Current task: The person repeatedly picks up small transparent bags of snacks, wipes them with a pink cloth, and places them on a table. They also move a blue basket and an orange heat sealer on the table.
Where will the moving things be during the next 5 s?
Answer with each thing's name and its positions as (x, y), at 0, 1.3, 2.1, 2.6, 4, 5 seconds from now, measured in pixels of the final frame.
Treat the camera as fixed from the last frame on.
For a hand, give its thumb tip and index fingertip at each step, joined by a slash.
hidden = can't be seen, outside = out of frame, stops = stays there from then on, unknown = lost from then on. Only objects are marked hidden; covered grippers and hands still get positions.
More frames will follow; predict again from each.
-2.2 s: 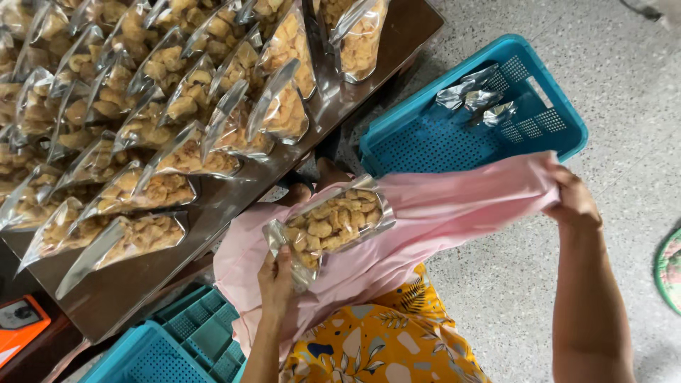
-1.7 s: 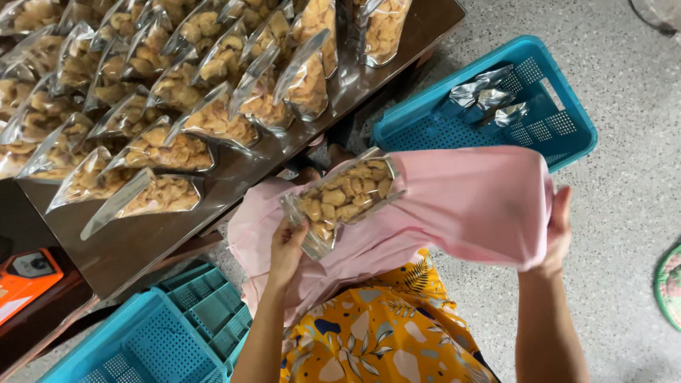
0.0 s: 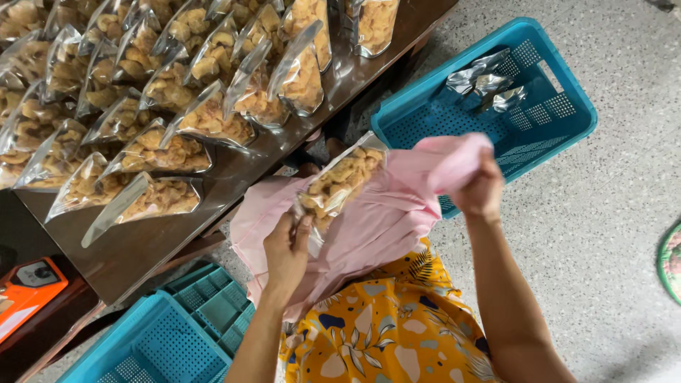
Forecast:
pink cloth: (367, 218) (340, 206) (326, 217) (326, 219) (318, 223) (319, 218)
clear foil-backed snack bag: (338, 186) (335, 234) (359, 232) (354, 224) stops
left hand: (308, 223)/(307, 222) (319, 244)/(319, 250) (390, 199)/(398, 175) (375, 173)/(371, 167) (355, 170)/(352, 167) (378, 180)/(361, 165)
right hand: (476, 161)/(463, 144) (341, 210)/(342, 203) (431, 210)/(422, 199) (397, 226)/(408, 220) (409, 219)/(412, 220) (406, 210)/(411, 182)

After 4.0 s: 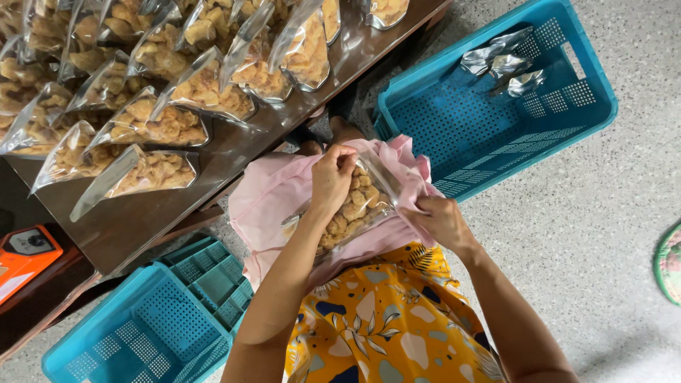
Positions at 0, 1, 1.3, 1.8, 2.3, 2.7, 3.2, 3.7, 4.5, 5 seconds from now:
pink cloth: (314, 207) (313, 203) (313, 203) (313, 204) (309, 205) (310, 205) (313, 205) (362, 229) stops
clear foil-backed snack bag: (351, 207) (352, 209) (346, 213) (351, 210) (356, 207) (354, 209) (357, 208) (342, 218) (41, 238) (27, 213)
left hand: (355, 154)/(353, 151) (379, 167)/(362, 149) (375, 169)/(365, 147) (365, 163)/(363, 149) (367, 159)/(369, 157) (372, 155)/(372, 155) (380, 158)/(377, 157) (370, 182)/(372, 173) (28, 258)/(8, 245) (26, 236)/outside
right hand: (408, 208)/(411, 209) (406, 200)/(413, 171) (384, 185)/(395, 167) (381, 167)/(392, 159) (381, 163)/(378, 155) (392, 191)/(394, 186) (416, 210)/(417, 204) (393, 216)/(393, 179) (43, 201)/(46, 205) (2, 174)/outside

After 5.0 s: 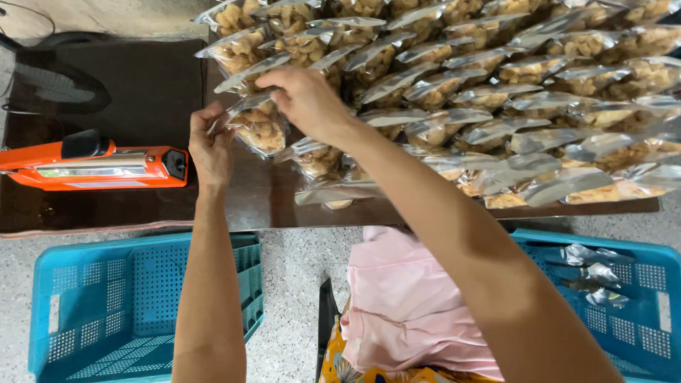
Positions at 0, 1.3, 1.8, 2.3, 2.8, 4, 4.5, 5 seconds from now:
pink cloth: (415, 303) (415, 303) (415, 303) (415, 303) (398, 320) (426, 310) (436, 285) (453, 313)
clear foil-backed snack bag: (257, 126) hidden hidden hidden hidden (287, 104) stops
clear foil-backed snack bag: (604, 298) (598, 298) (586, 301) (656, 328) (442, 274) (450, 277) (437, 259) (480, 279)
left hand: (219, 132)/(214, 106) (528, 287)/(524, 277) (543, 288)/(540, 279) (624, 319)/(646, 296) (394, 237)/(390, 237) (406, 269)/(401, 277) (397, 271)/(399, 275) (423, 273)/(422, 268)
right hand: (277, 93)/(262, 79) (579, 302)/(585, 301) (583, 332)/(578, 325) (663, 363)/(655, 350) (514, 293)/(500, 302) (532, 281)/(524, 269) (414, 298)/(420, 284) (605, 355)/(595, 332)

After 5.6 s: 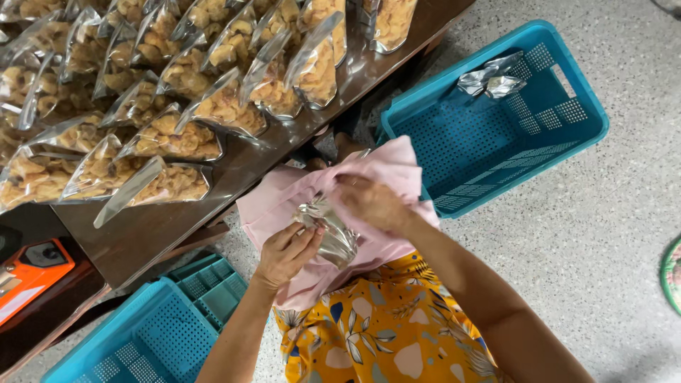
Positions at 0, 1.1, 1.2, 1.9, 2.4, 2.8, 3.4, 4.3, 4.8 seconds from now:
pink cloth: (335, 207) (365, 217) (378, 206) (323, 231) (324, 237) (323, 236) (351, 232) (324, 232) (319, 229)
clear foil-backed snack bag: (332, 229) (329, 218) (335, 222) (355, 213) (349, 204) (353, 211) (356, 214) (347, 217) (357, 219)
left hand: (311, 239)/(321, 232) (324, 226)/(326, 221) (330, 229)/(333, 218) (375, 172)/(378, 164) (357, 156)/(358, 152) (366, 166)/(368, 160) (389, 170)/(369, 162) (383, 176)/(377, 162) (371, 170)/(371, 166)
right hand: (340, 197)/(334, 188) (446, 148)/(424, 147) (488, 151)/(455, 138) (400, 206)/(408, 211) (397, 213)/(403, 215) (374, 171)/(382, 173) (480, 197)/(448, 190) (391, 181)/(398, 169) (379, 174)/(378, 171)

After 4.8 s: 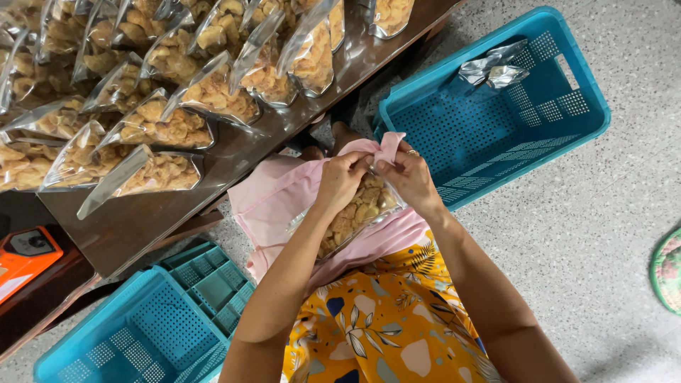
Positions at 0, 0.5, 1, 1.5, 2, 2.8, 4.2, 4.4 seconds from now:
pink cloth: (314, 218) (315, 221) (332, 217) (348, 231) stops
clear foil-backed snack bag: (353, 211) (353, 208) (359, 204) (275, 241) (64, 256) (32, 200) stops
clear foil-backed snack bag: (507, 76) (507, 76) (507, 76) (507, 76) (507, 76) (507, 76) (489, 114) (476, 119)
left hand: (370, 160)/(371, 156) (369, 154)/(367, 152) (370, 155)/(371, 151) (240, 232)/(235, 213) (21, 287)/(3, 278) (66, 209)/(85, 212) (414, 159)/(414, 156) (423, 146)/(416, 131)
right hand: (378, 166)/(378, 162) (401, 199)/(401, 191) (444, 178)/(458, 172) (307, 201)/(279, 189) (76, 220)/(69, 224) (205, 97)/(211, 103) (496, 104)/(500, 106) (492, 110)/(491, 115)

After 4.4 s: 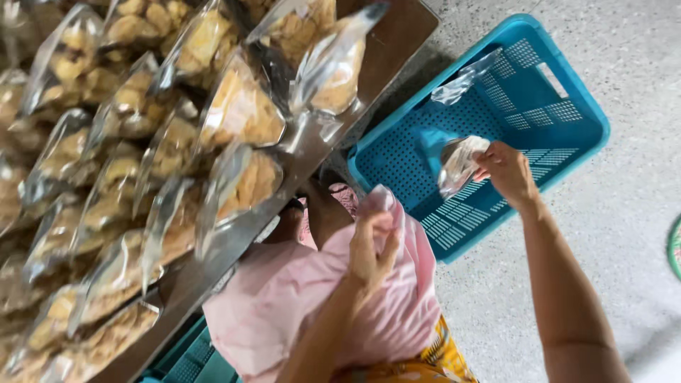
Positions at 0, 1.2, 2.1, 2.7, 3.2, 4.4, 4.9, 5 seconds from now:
pink cloth: (325, 298) (335, 285) (315, 320) (324, 316) outside outside (320, 342) (316, 361)
clear foil-backed snack bag: (461, 165) (312, 327) (293, 311) (297, 304) (325, 303) (339, 367) (320, 354) (325, 355)
left hand: (402, 231)/(391, 213) (265, 343)/(261, 320) (296, 309)/(299, 303) (301, 315)/(304, 302) (297, 311)/(300, 297) (307, 341)/(310, 344) (295, 332)/(296, 334) (292, 334)/(292, 344)
right hand: (478, 153)/(478, 157) (429, 186)/(417, 192) (307, 290)/(302, 269) (338, 316)/(341, 303) (457, 225)/(443, 208) (572, 337)/(529, 277) (349, 237)/(354, 226) (389, 218)/(390, 205)

